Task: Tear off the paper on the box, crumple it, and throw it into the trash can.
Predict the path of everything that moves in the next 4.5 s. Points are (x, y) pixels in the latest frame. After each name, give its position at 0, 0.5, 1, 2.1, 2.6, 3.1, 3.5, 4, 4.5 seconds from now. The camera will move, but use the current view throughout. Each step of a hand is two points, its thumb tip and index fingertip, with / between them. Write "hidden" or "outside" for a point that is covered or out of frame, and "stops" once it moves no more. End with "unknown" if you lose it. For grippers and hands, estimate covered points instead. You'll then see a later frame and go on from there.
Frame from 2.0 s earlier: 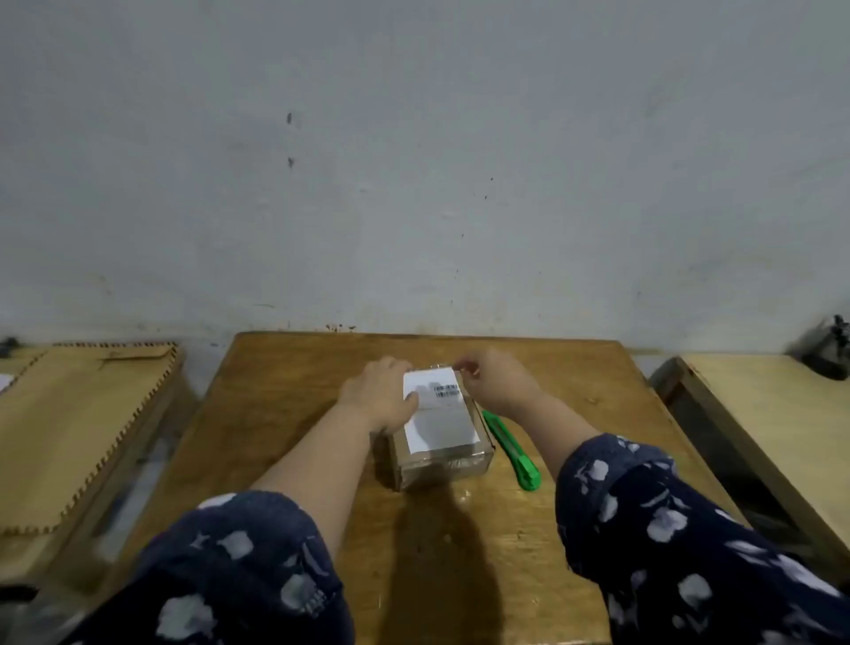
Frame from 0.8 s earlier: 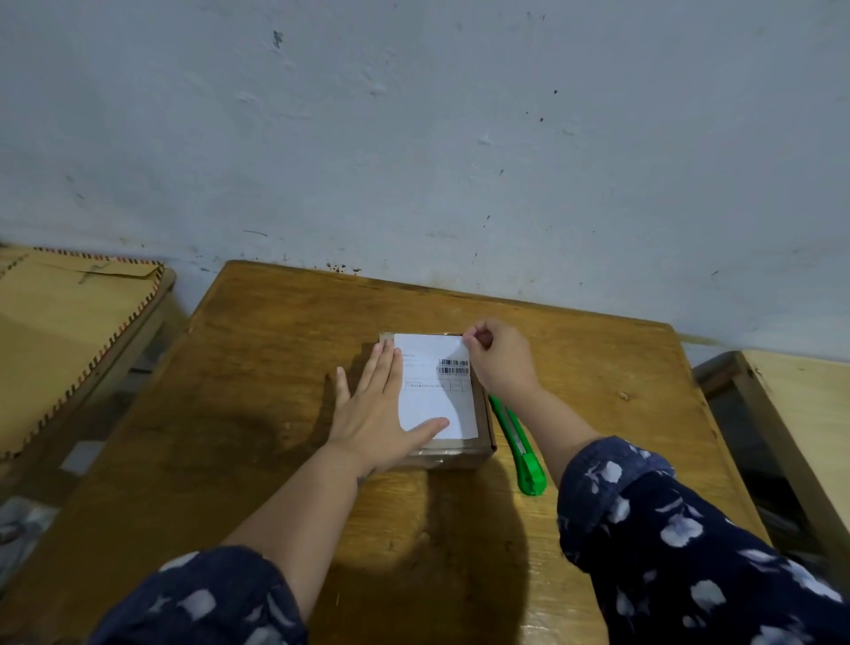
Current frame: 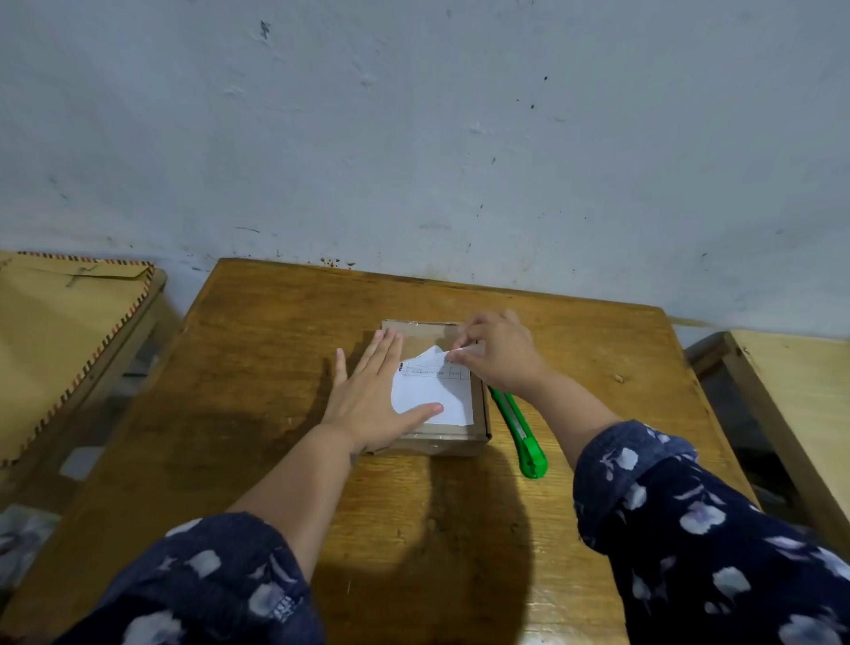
white paper shipping label: (434, 390) (430, 394) (441, 394) (421, 375) (427, 372) (421, 366) (437, 359) (433, 350) (461, 329)
small brown cardboard box: (430, 388) (430, 388) (433, 387) (432, 364) (433, 365) (424, 364) (423, 363) stops
left hand: (441, 401)/(398, 328) (400, 406)/(393, 355) (387, 393)/(391, 353) (373, 371)/(364, 341) (375, 373)/(371, 343) (376, 374)/(371, 343) (375, 372)/(368, 343) (375, 355)/(364, 324) (400, 360)/(386, 326)
right hand: (446, 349)/(450, 354) (420, 350)/(414, 355) (446, 351)/(437, 356) (380, 353)/(373, 354) (383, 351)/(382, 355) (412, 333)/(400, 309) (450, 323)/(441, 326) (457, 317)/(433, 306) (492, 304)/(483, 301)

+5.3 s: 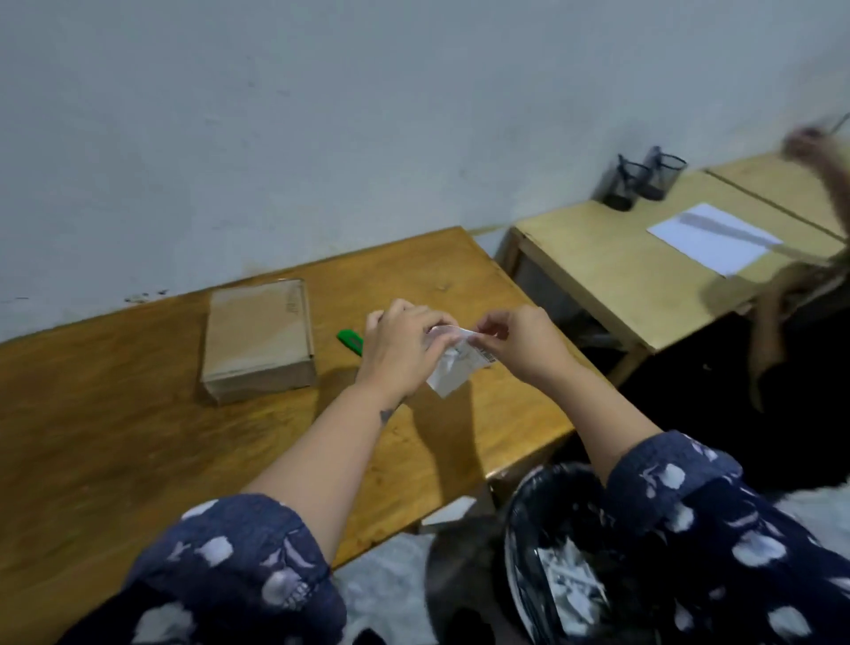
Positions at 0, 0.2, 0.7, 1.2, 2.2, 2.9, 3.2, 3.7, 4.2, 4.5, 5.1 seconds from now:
white paper shipping label: (456, 360) (523, 412) (660, 524) (734, 538) (711, 545) (727, 568) (725, 569) (735, 552) (738, 544) (733, 541) (698, 563)
left hand: (460, 327)/(459, 334) (530, 368)/(527, 377) (616, 470)/(619, 474) (619, 490)/(626, 497) (701, 496)/(700, 496) (723, 531)/(727, 542) (717, 521)/(722, 541) (616, 500)/(613, 501) (723, 514)/(715, 514) (730, 521)/(706, 515) (674, 561)/(664, 511)
right hand: (466, 337)/(471, 342) (529, 375)/(539, 385) (706, 507)/(713, 515) (789, 507)/(803, 523) (716, 524)/(706, 517) (717, 545)/(729, 558) (728, 540)/(740, 554) (781, 550)/(776, 563) (758, 550)/(766, 559) (767, 561)/(753, 542) (744, 574)/(731, 546)

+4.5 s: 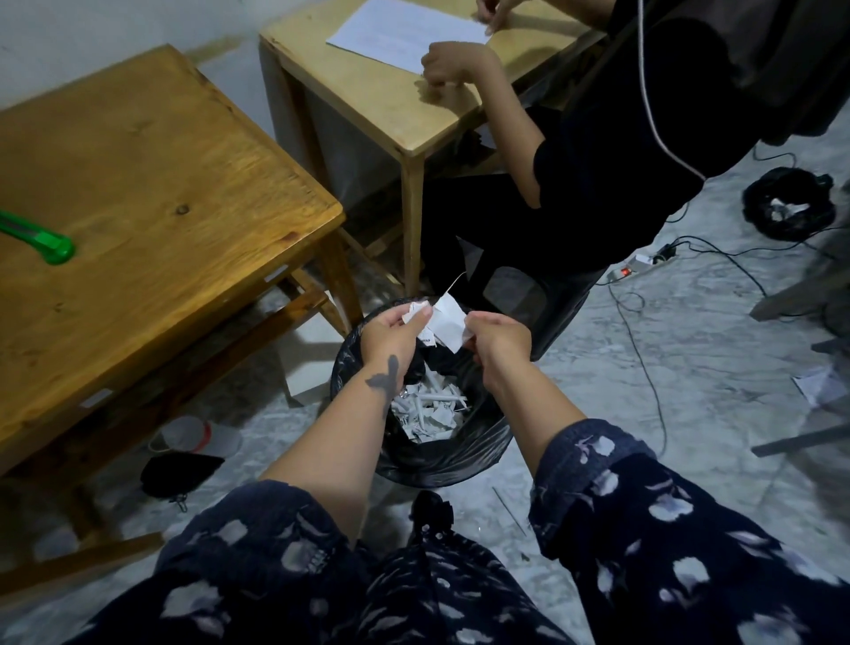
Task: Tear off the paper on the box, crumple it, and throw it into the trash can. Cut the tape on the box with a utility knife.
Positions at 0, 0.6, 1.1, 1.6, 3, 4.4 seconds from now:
white paper shipping label: (440, 323) (440, 354) hidden hidden hidden hidden
green utility knife: (33, 235) (33, 235) (33, 235) (33, 235) outside outside
left hand: (428, 305)/(421, 307) (413, 358)/(413, 317) (367, 303)/(372, 291) (15, 253)/(31, 237) outside outside
right hand: (470, 332)/(460, 319) (476, 351)/(475, 331) (399, 314)/(397, 309) (95, 236)/(106, 236) outside outside

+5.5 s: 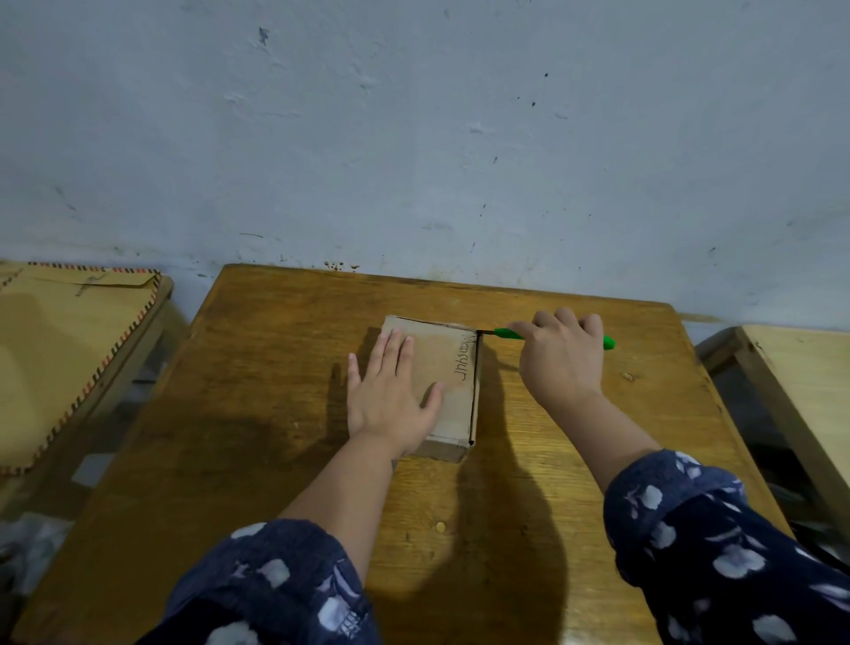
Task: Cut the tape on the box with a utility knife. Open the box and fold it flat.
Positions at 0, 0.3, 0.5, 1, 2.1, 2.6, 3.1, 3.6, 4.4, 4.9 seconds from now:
small brown cardboard box: (428, 387) (430, 375) (433, 376) (429, 375) (431, 378) (436, 382) (438, 375) (434, 374) (449, 372) (442, 369)
green utility knife: (547, 338) (498, 339) (496, 352) (436, 422) (497, 422) (582, 434) (597, 410) (589, 399) stops
left hand: (440, 375)/(406, 328) (446, 365)/(410, 322) (447, 368)/(416, 323) (401, 428)/(403, 358) (400, 427)/(403, 358) (413, 418)/(402, 356) (460, 377)/(438, 334) (475, 366)/(432, 322) (467, 378)/(412, 316) (463, 381)/(410, 317)
right hand: (536, 337)/(515, 318) (514, 339)/(497, 317) (509, 359)/(498, 324) (458, 431)/(433, 406) (502, 424)/(466, 397) (598, 453)/(572, 406) (595, 424)/(608, 408) (487, 352)/(488, 333) (535, 366)/(542, 335) (505, 327)/(502, 307)

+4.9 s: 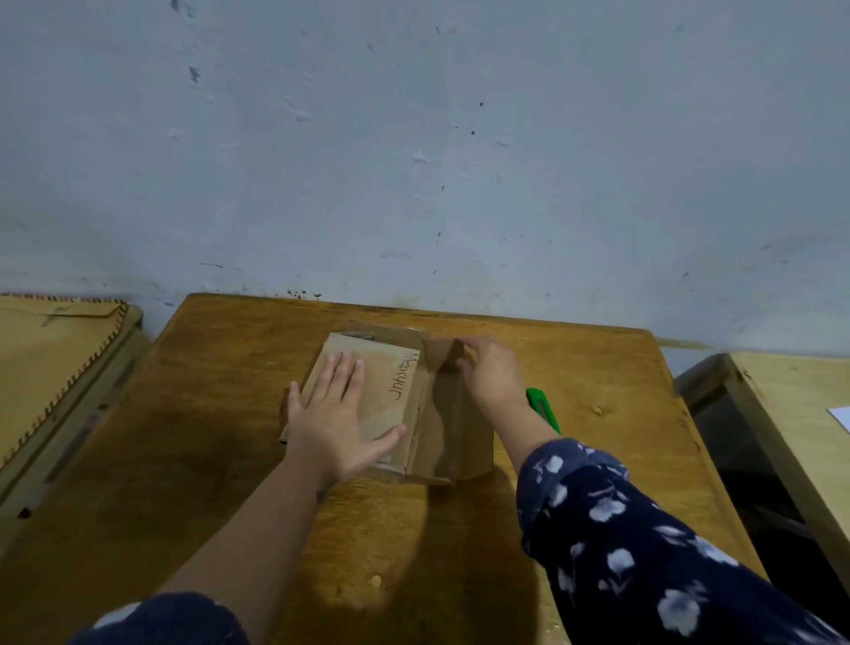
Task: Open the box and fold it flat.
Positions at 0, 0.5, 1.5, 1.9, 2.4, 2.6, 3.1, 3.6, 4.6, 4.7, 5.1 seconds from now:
small brown cardboard box: (389, 406) (367, 456) (327, 479) (332, 448) (333, 451) (331, 453) (325, 470) (327, 467) (350, 459) stops
left hand: (406, 419)/(358, 351) (349, 448)/(341, 382) (269, 482)/(256, 413) (266, 479)/(242, 416) (233, 471)/(223, 418) (246, 474)/(227, 426) (187, 472)/(199, 426) (204, 467)/(190, 424) (297, 463)/(269, 405) (298, 462)/(269, 402) (301, 459)/(264, 401)
right hand: (462, 359)/(461, 338) (483, 450)/(481, 419) (409, 371)/(418, 359) (411, 331)/(414, 294) (368, 393)/(378, 367) (320, 482)/(363, 429) (304, 517)/(357, 457) (332, 488)/(384, 442) (437, 356)/(464, 325) (440, 357)/(467, 327) (441, 381)/(467, 347)

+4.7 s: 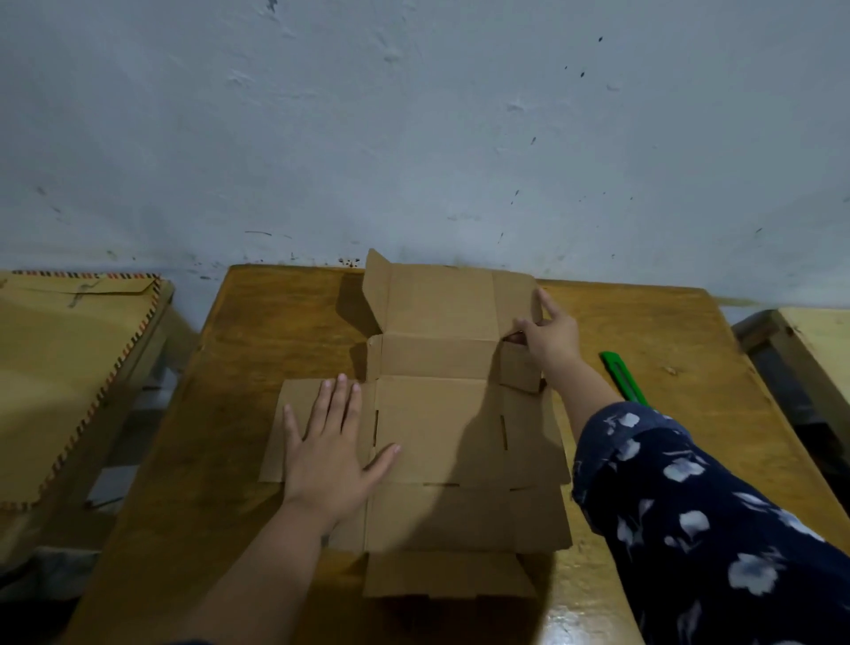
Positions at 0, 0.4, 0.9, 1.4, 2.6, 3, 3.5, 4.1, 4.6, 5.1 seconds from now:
small brown cardboard box: (441, 428) (441, 426) (445, 428) (459, 441) (467, 433) (468, 441) (474, 466) (470, 475) (469, 459) (473, 415)
left hand: (397, 438)/(351, 377) (398, 434)/(347, 377) (486, 369)/(477, 257) (465, 276)/(472, 252) (470, 265)/(502, 255) (444, 300)/(431, 233) (400, 454)/(350, 395) (389, 421)/(361, 384) (382, 398)/(360, 365) (378, 367)/(353, 339)
right hand: (519, 324)/(542, 292) (528, 348)/(549, 312) (537, 348)/(557, 307) (523, 404)/(540, 352) (558, 296)/(574, 255) (570, 291)/(549, 272) (605, 334)/(579, 297) (610, 346)/(584, 313) (603, 308)/(576, 282) (563, 285)/(545, 260)

